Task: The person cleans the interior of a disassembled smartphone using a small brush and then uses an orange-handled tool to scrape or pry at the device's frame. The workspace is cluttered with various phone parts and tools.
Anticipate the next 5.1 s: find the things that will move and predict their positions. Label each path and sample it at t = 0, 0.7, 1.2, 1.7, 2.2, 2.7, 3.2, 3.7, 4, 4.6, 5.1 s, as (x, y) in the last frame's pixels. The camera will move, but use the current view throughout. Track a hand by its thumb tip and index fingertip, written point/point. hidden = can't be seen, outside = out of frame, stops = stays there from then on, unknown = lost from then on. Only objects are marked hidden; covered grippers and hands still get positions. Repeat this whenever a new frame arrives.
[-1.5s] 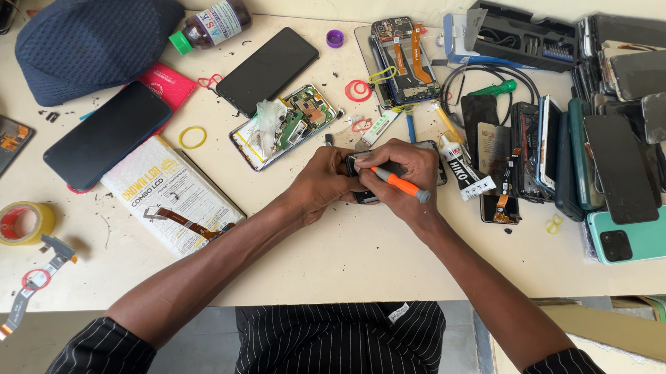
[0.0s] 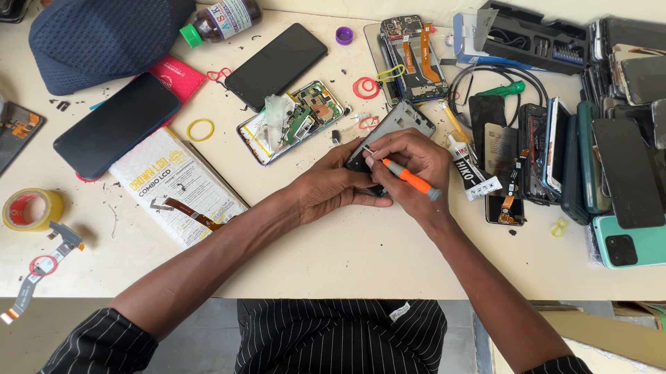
orange-handled screwdriver: (406, 176) (410, 170) (405, 172) (412, 170) (417, 173) (406, 170) (406, 171) (409, 168) (412, 167) (427, 156) (427, 160)
left hand: (375, 179)/(381, 147) (382, 178)/(391, 169) (382, 179)/(393, 171) (378, 183)/(388, 167) (380, 181)/(372, 140) (376, 177)/(364, 146) (377, 176)/(363, 147) (376, 176)/(363, 145) (379, 177)/(378, 137) (380, 178)/(368, 140) (379, 176)/(375, 135)
right hand: (373, 161)/(377, 155) (372, 162)/(381, 161) (369, 166)/(375, 163) (374, 156)/(383, 156) (378, 157)/(386, 157) (371, 160)/(377, 158) (372, 162)/(377, 159) (373, 156)/(380, 156) (378, 156)/(385, 153) (390, 143)/(397, 143) (391, 144)/(398, 142)

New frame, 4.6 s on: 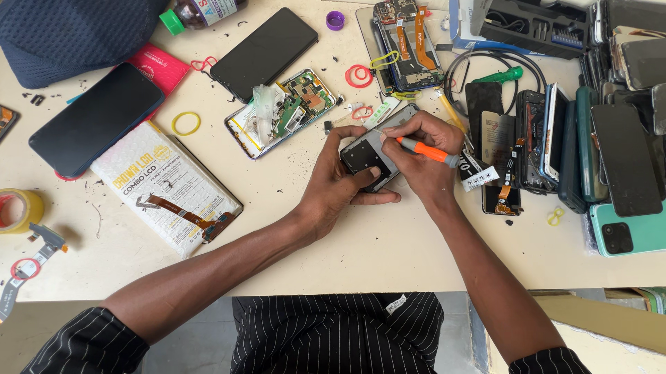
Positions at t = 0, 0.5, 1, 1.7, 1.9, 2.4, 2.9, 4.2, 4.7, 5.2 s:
grey and black smartphone frame: (386, 146) (387, 146) (383, 160) (382, 160) (383, 160) (382, 161) (383, 161) (382, 162) (384, 161) (379, 176)
orange-handled screwdriver: (424, 150) (424, 153) (423, 159) (423, 160) (428, 159) (432, 153) (431, 155) (433, 151) (438, 146) (431, 157)
left hand: (376, 173)/(364, 134) (375, 171)/(370, 128) (386, 177)/(370, 142) (383, 173)/(377, 147) (383, 174)/(375, 146) (383, 174)/(376, 145) (384, 173)/(376, 146) (384, 175)/(377, 144) (382, 175)/(376, 143) (390, 181)/(376, 139)
right hand: (386, 136)/(393, 136) (387, 137)/(394, 135) (383, 151)/(391, 148) (387, 149)/(394, 147) (388, 148)/(396, 146) (393, 142)/(402, 141) (392, 140)/(401, 141) (394, 141)/(402, 140) (397, 136)/(405, 136) (389, 147)/(398, 148)

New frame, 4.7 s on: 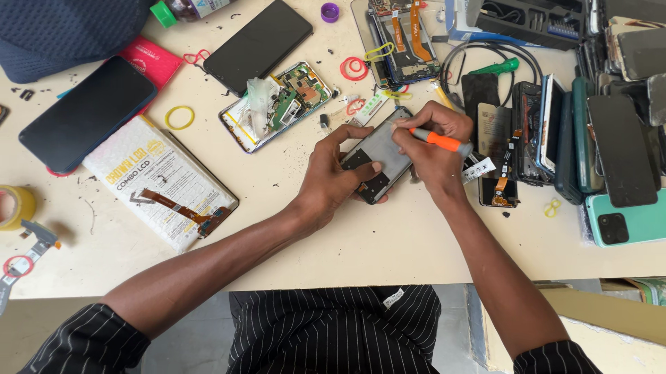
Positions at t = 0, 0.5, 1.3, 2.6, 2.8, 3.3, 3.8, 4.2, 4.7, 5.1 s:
grey and black smartphone frame: (380, 155) (375, 171) (371, 176) stops
orange-handled screwdriver: (434, 139) (426, 151) (430, 145) (425, 148) (425, 147) (425, 148) (424, 149) (418, 146) (431, 146) (431, 143)
right hand: (393, 129)/(401, 130) (385, 141)/(394, 141) (388, 136)/(397, 138) (385, 139)/(393, 140) (384, 140)/(393, 142) (384, 139)/(392, 141) (381, 143)/(388, 144) (381, 136)/(389, 137) stops

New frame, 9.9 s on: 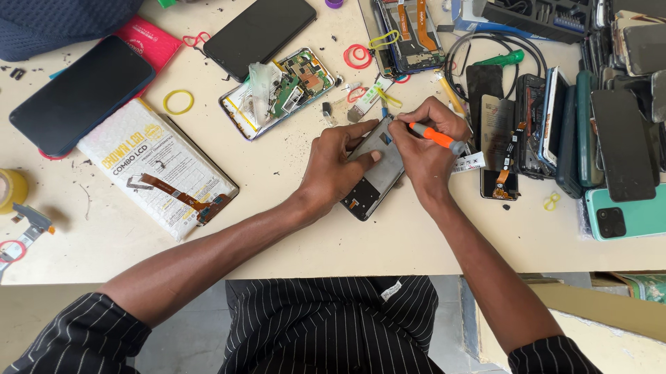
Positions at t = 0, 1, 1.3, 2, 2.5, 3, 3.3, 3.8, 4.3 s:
grey and black smartphone frame: (376, 169) (372, 170) (374, 170) (373, 171) (373, 171) (372, 171) (376, 183) (372, 178) (371, 176)
orange-handled screwdriver: (431, 135) (430, 140) (429, 138) (430, 137) (434, 137) (447, 135) (431, 145) (421, 150) (406, 151)
left hand: (378, 154)/(375, 121) (374, 159)/(373, 123) (376, 156)/(373, 119) (374, 158)/(373, 120) (377, 158)/(375, 122) (377, 170)/(380, 118) (371, 175)/(385, 120) (337, 112)/(377, 118) (335, 112)/(376, 108)
right hand: (393, 119)/(403, 122) (393, 125)/(399, 123) (394, 119)/(401, 123) (389, 123)/(396, 123) (396, 121)/(404, 124) (408, 107)/(418, 107) (387, 119)/(399, 114) (386, 122)/(395, 121) (370, 126)/(377, 125)

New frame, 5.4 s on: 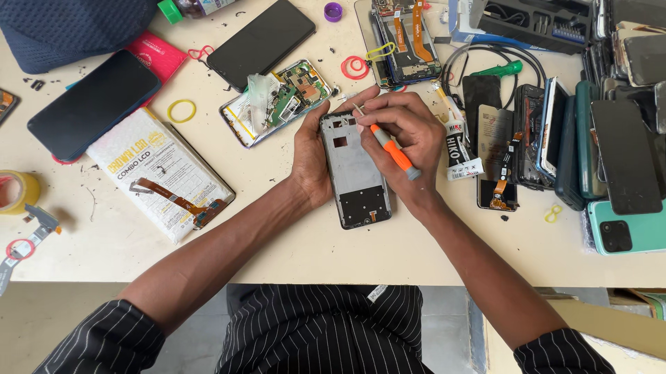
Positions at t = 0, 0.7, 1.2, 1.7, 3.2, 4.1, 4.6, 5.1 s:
orange-handled screwdriver: (390, 148) (369, 147) (370, 144) (365, 148) (360, 160) (368, 155) (358, 161) (364, 157)
left hand: (325, 97)/(375, 89) (316, 89)/(381, 91) (308, 88)/(376, 93) (323, 107)/(373, 98) (322, 113)/(367, 103) stops
right hand: (362, 126)/(362, 119) (334, 127)/(341, 122) (337, 127)/(341, 121) (332, 133)/(337, 127) (331, 137)/(335, 132) stops

